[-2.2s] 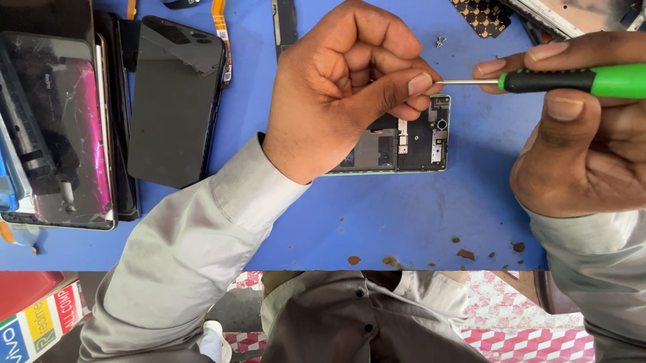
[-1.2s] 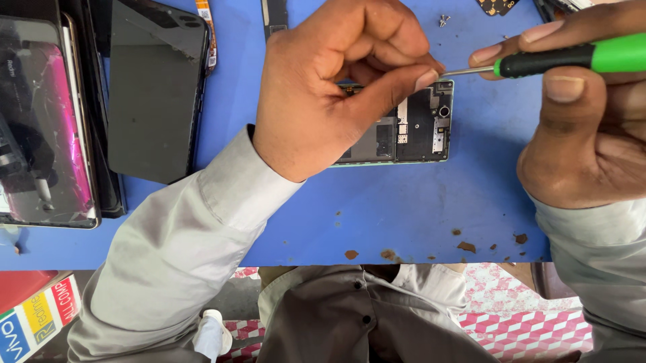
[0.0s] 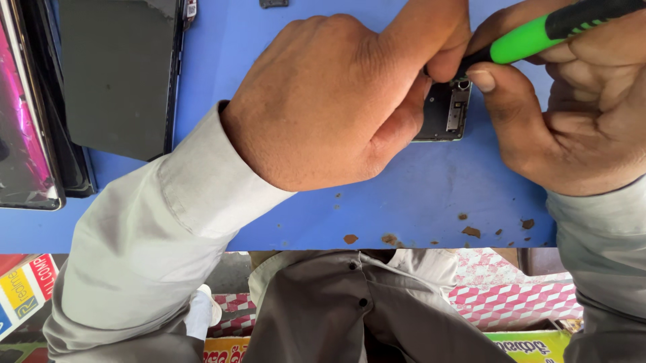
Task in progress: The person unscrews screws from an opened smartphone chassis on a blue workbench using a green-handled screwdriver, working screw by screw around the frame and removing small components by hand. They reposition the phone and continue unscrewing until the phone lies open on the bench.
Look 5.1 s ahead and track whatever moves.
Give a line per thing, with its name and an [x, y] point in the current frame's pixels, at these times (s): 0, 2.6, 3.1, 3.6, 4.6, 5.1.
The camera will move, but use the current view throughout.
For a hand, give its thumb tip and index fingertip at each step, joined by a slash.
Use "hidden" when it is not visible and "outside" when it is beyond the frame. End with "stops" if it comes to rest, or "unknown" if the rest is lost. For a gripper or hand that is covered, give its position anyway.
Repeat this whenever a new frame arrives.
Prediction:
green-handled screwdriver: [530, 38] [490, 64] [476, 81] [478, 75] [494, 47] outside
right hand: [480, 64]/[540, 24] [451, 92]/outside [449, 88]/[506, 24] [476, 67]/[500, 4] [483, 47]/[522, 8] outside

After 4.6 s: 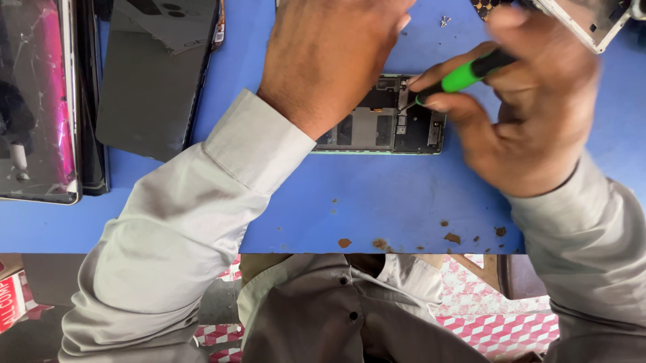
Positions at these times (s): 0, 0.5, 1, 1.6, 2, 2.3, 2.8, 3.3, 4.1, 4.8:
green-handled screwdriver: [462, 77] [553, 15] [545, 20] [583, 51] [582, 61] [577, 63] [577, 60] [580, 59] [572, 61] [505, 67]
right hand: [454, 77]/[481, 49] [573, 18]/[590, 3] [585, 23]/[581, 16] [603, 42]/[577, 28] [616, 65]/[573, 44] [593, 62]/[556, 52] [590, 57]/[556, 44] [595, 56]/[557, 43] [565, 48]/[534, 47] [485, 84]/outside

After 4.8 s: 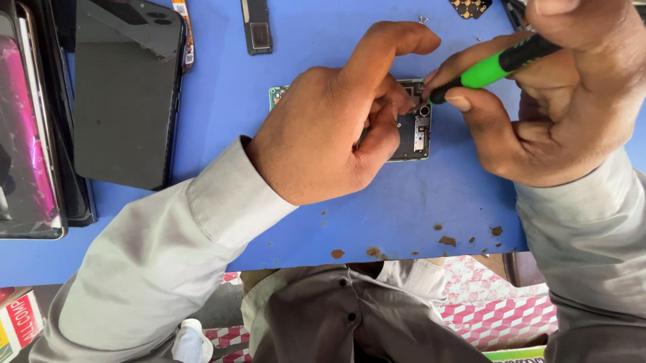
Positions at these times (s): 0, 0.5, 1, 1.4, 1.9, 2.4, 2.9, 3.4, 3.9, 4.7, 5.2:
green-handled screwdriver: [487, 72] [465, 94] [460, 98] [458, 99] [456, 100] stops
opened smartphone chassis: [389, 126] [399, 124] [400, 124] [400, 119] stops
left hand: [384, 116]/[422, 34] [384, 127]/[425, 54] [390, 132]/[434, 50] [389, 131]/[434, 49] [386, 122]/[429, 45] [386, 121]/[434, 41] [391, 121]/[436, 42] [389, 118]/[437, 43] [389, 123]/[437, 43] [389, 120]/[441, 50] [392, 124]/[440, 54]
right hand: [469, 87]/outside [444, 102]/[493, 37] [431, 107]/[479, 42] [433, 112]/[468, 46] [434, 114]/[465, 54] [436, 113]/[471, 61] [436, 111]/[471, 61] [434, 113]/[478, 62] [438, 112]/[477, 62] [436, 113]/[481, 63] [436, 114]/[475, 68]

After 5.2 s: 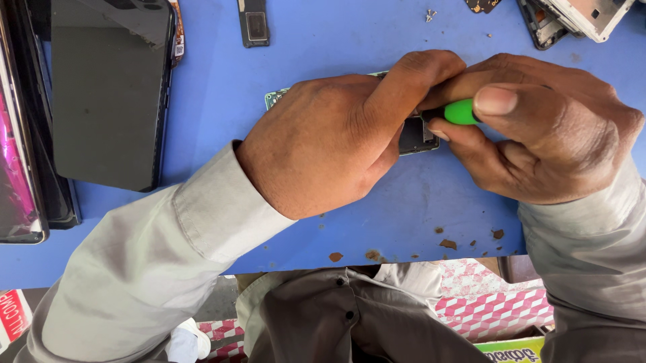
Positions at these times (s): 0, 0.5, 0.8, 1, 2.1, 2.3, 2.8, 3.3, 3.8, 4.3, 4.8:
green-handled screwdriver: [459, 112] [456, 115] [453, 114] [454, 111] [450, 116] [460, 108] [457, 115] [486, 89] [570, 48] [590, 29] [568, 56]
opened smartphone chassis: [407, 126] [387, 119] [384, 120] [381, 121] [383, 121] [383, 122] [385, 123] [389, 126] [404, 117] [360, 112] [360, 112]
left hand: [393, 129]/[448, 59] [387, 100]/[407, 59] [383, 112]/[376, 79] [380, 112]/[374, 80] [384, 114]/[374, 82] [383, 116]/[376, 85] [385, 120]/[380, 94] [398, 117]/[399, 110] [397, 127]/[385, 126] [374, 66]/[380, 34] [365, 32]/outside
right hand: [440, 120]/[490, 81] [430, 125]/[468, 90] [442, 123]/[465, 97] [435, 124]/[458, 89] [414, 131]/[449, 103] [441, 126]/[462, 75] [423, 141]/[455, 88] [459, 107]/outside [503, 68]/[548, 62] [583, 27]/[564, 52] [598, 28]/[544, 64]

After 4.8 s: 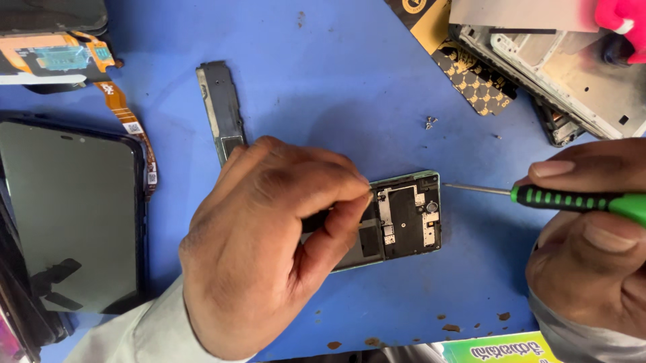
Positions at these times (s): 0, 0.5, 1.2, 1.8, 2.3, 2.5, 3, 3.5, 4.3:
green-handled screwdriver: [591, 203] [584, 213] [583, 209] [592, 210] [598, 214] [594, 218] [592, 219] [591, 226] [594, 229]
left hand: [355, 195]/[346, 179] [330, 197]/[371, 159] [346, 206]/[364, 180] [332, 196]/[346, 186] [347, 208]/[355, 184] [348, 204]/[360, 181] [353, 216]/[355, 199] [378, 240]/[383, 211] [381, 223]/[376, 182]
right hand: [629, 201]/[562, 188] [594, 210]/[551, 184] [602, 224]/[554, 186] [597, 204]/[562, 187] [573, 205]/[551, 184] [573, 203]/[556, 192] [567, 207]/[568, 199] [572, 215]/[563, 201] [574, 216]/[571, 199]

